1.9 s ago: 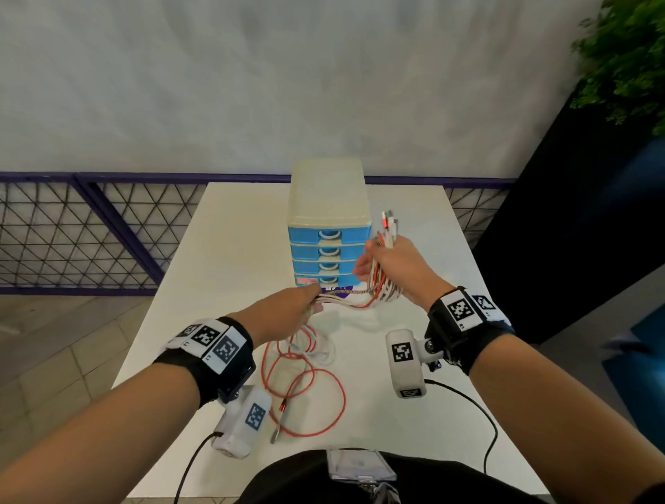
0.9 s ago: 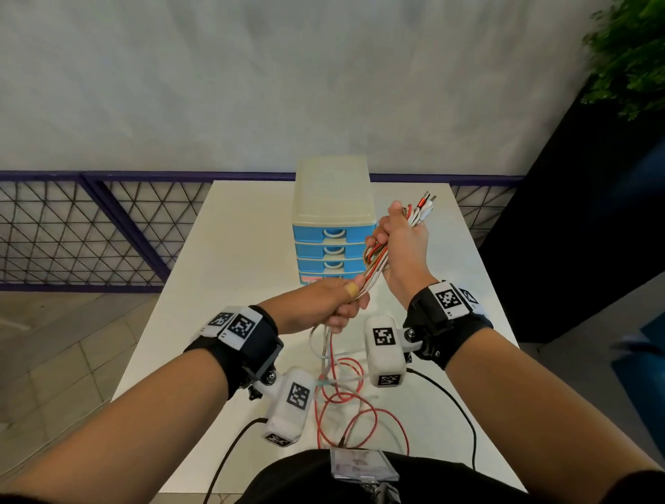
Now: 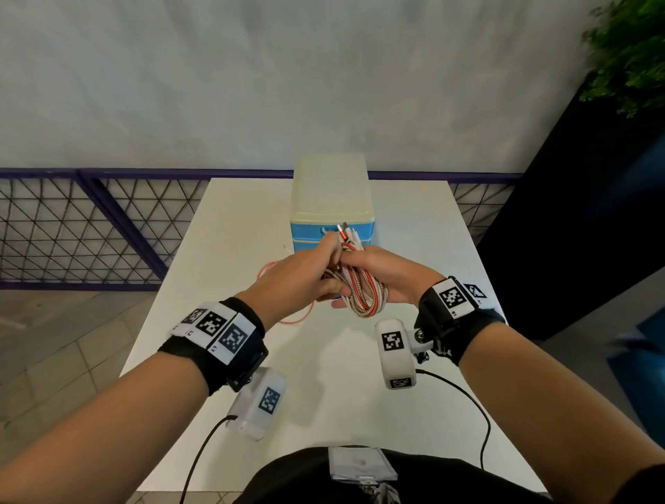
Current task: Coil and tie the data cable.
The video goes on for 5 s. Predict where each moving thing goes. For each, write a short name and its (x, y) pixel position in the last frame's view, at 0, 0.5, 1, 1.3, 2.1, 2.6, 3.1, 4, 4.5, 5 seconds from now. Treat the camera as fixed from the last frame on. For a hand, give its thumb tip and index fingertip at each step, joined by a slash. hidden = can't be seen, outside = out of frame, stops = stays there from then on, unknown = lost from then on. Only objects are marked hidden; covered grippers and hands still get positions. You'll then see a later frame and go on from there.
bundle of red and white data cables: (359, 281) (365, 284) (362, 284) (378, 268) (364, 265) (361, 270) (360, 259) (361, 253) (371, 256) (382, 254)
left hand: (348, 286)/(333, 267) (347, 277)/(328, 272) (331, 267)/(328, 285) (319, 285)/(319, 288) (336, 260)/(336, 275) (362, 259)/(362, 262) (361, 292)/(354, 290) (334, 257)/(330, 281) (364, 301)/(356, 300) (345, 296)/(332, 329)
right hand: (330, 259)/(320, 268) (332, 267)/(334, 278) (334, 279)/(331, 283) (356, 259)/(354, 262) (346, 250)/(341, 251) (331, 236)/(332, 252) (344, 229)/(343, 248) (355, 222)/(353, 234) (371, 218)/(374, 228) (387, 213)/(393, 225)

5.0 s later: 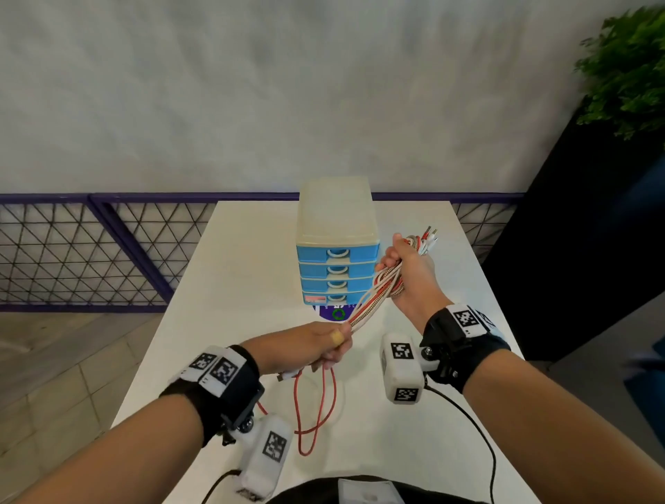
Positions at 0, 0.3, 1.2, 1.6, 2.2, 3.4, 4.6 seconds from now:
bundle of red and white data cables: (389, 277) (388, 278) (363, 308) (360, 309) (362, 325) (379, 316) (377, 302)
left hand: (352, 320)/(340, 354) (341, 322)/(340, 344) (353, 328)/(340, 282) (330, 323)/(336, 290) (327, 307)/(323, 298) (334, 295)/(328, 285) (331, 307)/(334, 308)
right hand: (392, 236)/(399, 248) (367, 246)/(378, 255) (331, 300)/(324, 306) (334, 314)/(330, 311) (334, 326)/(335, 327) (357, 308)/(358, 314) (357, 294)/(358, 294)

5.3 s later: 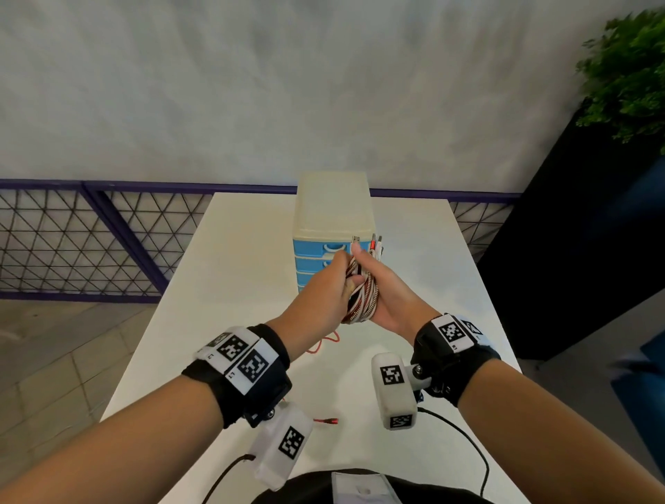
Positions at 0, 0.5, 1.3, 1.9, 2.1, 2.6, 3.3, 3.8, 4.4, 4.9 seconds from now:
bundle of red and white data cables: (362, 287) (358, 300) (383, 271) (361, 305) (362, 304) (370, 287) (364, 296) (380, 276) (361, 301) (371, 290)
left hand: (361, 270)/(360, 257) (372, 290)/(350, 277) (345, 350)/(350, 366) (345, 310)/(329, 285) (347, 308)/(323, 295) (321, 265)/(334, 268) (367, 290)/(366, 301) (342, 320)/(344, 345) (355, 316)/(334, 278) (314, 269)/(320, 282)
right hand: (348, 244)/(329, 262) (342, 279)/(335, 277) (371, 251)/(372, 247) (334, 294)/(323, 290) (337, 297)/(331, 301) (347, 266)/(346, 269) (344, 282)/(331, 272) (368, 257)/(367, 252) (339, 294)/(334, 293) (352, 281)/(345, 267)

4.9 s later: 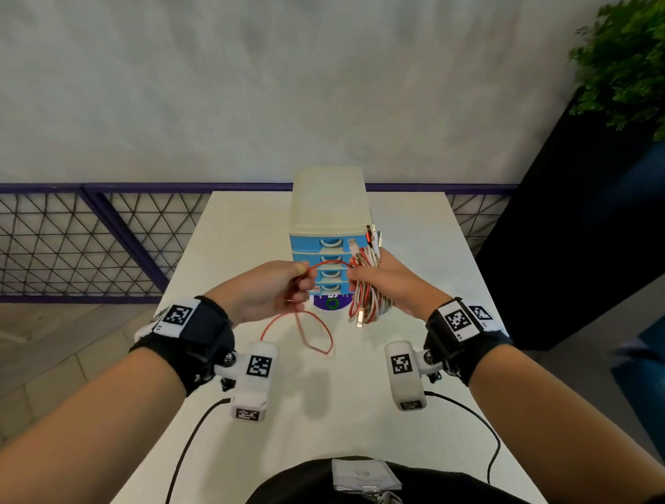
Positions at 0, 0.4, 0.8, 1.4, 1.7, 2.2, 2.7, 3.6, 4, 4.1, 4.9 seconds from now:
bundle of red and white data cables: (367, 282) (365, 283) (368, 282) (372, 281) (361, 293) (370, 291) (367, 283) (367, 285) (363, 296) (369, 293) (365, 285)
left hand: (310, 262)/(316, 275) (355, 269)/(365, 273) (365, 275)/(368, 286) (330, 311)/(331, 313) (345, 309)/(331, 279) (324, 268)/(314, 288) (365, 277)/(372, 277) (347, 308)/(334, 292) (349, 304)/(329, 282) (345, 288)/(321, 287) (370, 273)/(372, 274)
right hand: (348, 274)/(340, 260) (343, 258)/(328, 260) (345, 266)/(334, 260) (356, 261)/(350, 258) (341, 284)/(332, 285) (351, 278)/(345, 273) (356, 238)/(331, 248) (346, 265)/(340, 272) (335, 288)/(332, 292) (343, 284)/(340, 287) (354, 245)/(331, 256)

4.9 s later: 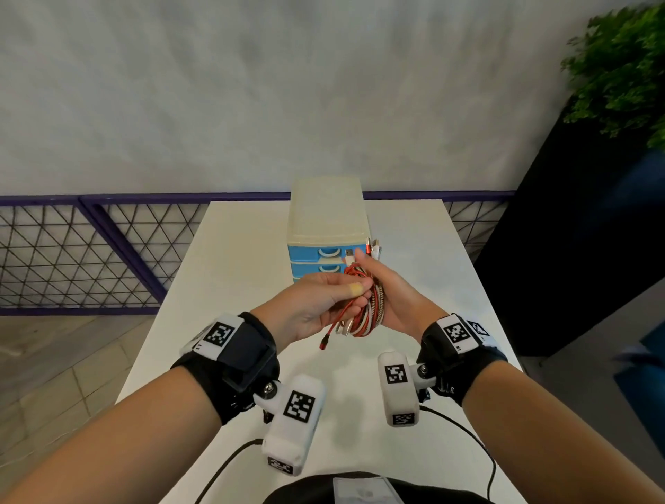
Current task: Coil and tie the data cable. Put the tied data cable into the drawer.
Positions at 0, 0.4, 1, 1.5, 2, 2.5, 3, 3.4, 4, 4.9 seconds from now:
bundle of red and white data cables: (364, 296) (382, 275) (366, 298) (362, 306) (365, 335) (366, 344) (335, 324) (337, 322) (339, 332) (333, 295)
left hand: (369, 283)/(371, 285) (353, 308)/(373, 318) (333, 296)/(333, 287) (344, 309)/(338, 273) (333, 318)/(353, 291) (346, 344)/(343, 316) (332, 338)/(332, 315) (326, 332)/(331, 317) (341, 361)/(343, 333) (320, 322)/(335, 280)
right hand: (352, 255)/(329, 267) (370, 251)/(369, 256) (336, 276)/(334, 277) (344, 298)/(336, 292) (333, 333)/(331, 329) (335, 352)/(352, 271) (321, 355)/(324, 311) (343, 345)/(337, 318) (350, 339)/(343, 316) (345, 296)/(341, 289)

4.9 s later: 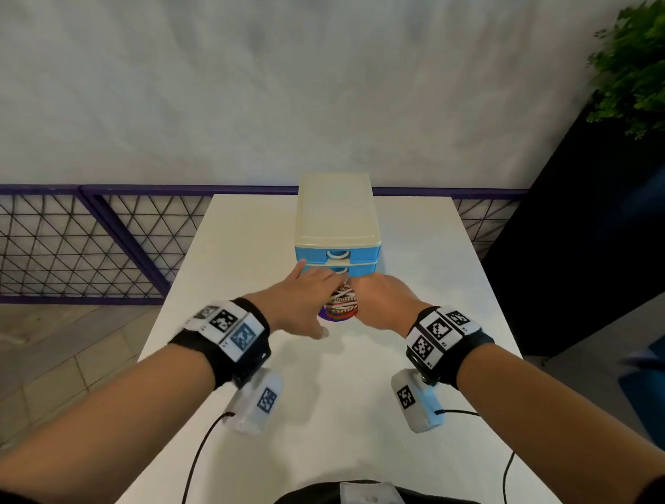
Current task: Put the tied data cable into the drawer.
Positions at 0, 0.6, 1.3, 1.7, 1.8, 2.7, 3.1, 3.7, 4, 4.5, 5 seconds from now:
bundle of red and white data cables: (342, 299) (332, 272) (350, 267) (329, 257) (325, 263) (339, 268) (330, 271) (324, 261) (328, 264) stops
blue plastic drawer with white handle: (338, 255) (336, 260) (335, 281) (320, 284) (318, 285) (330, 283) stops
left hand: (329, 329)/(344, 284) (318, 240)/(325, 243) (309, 294)/(333, 215) (314, 283)/(336, 250) (314, 279)/(336, 255) (319, 263)/(334, 247) (314, 261)/(327, 246) (327, 274)/(325, 236) (317, 310)/(331, 249) (319, 300)/(325, 246) (326, 302)/(327, 250)
right hand: (354, 302)/(350, 294) (343, 283)/(339, 270) (375, 270)/(380, 274) (347, 278)/(353, 277) (343, 275)/(348, 277) (338, 270)/(348, 262) (336, 278)/(347, 261) (331, 278)/(330, 265) (337, 279)/(331, 263) (326, 280)/(334, 263) (318, 298)/(329, 258)

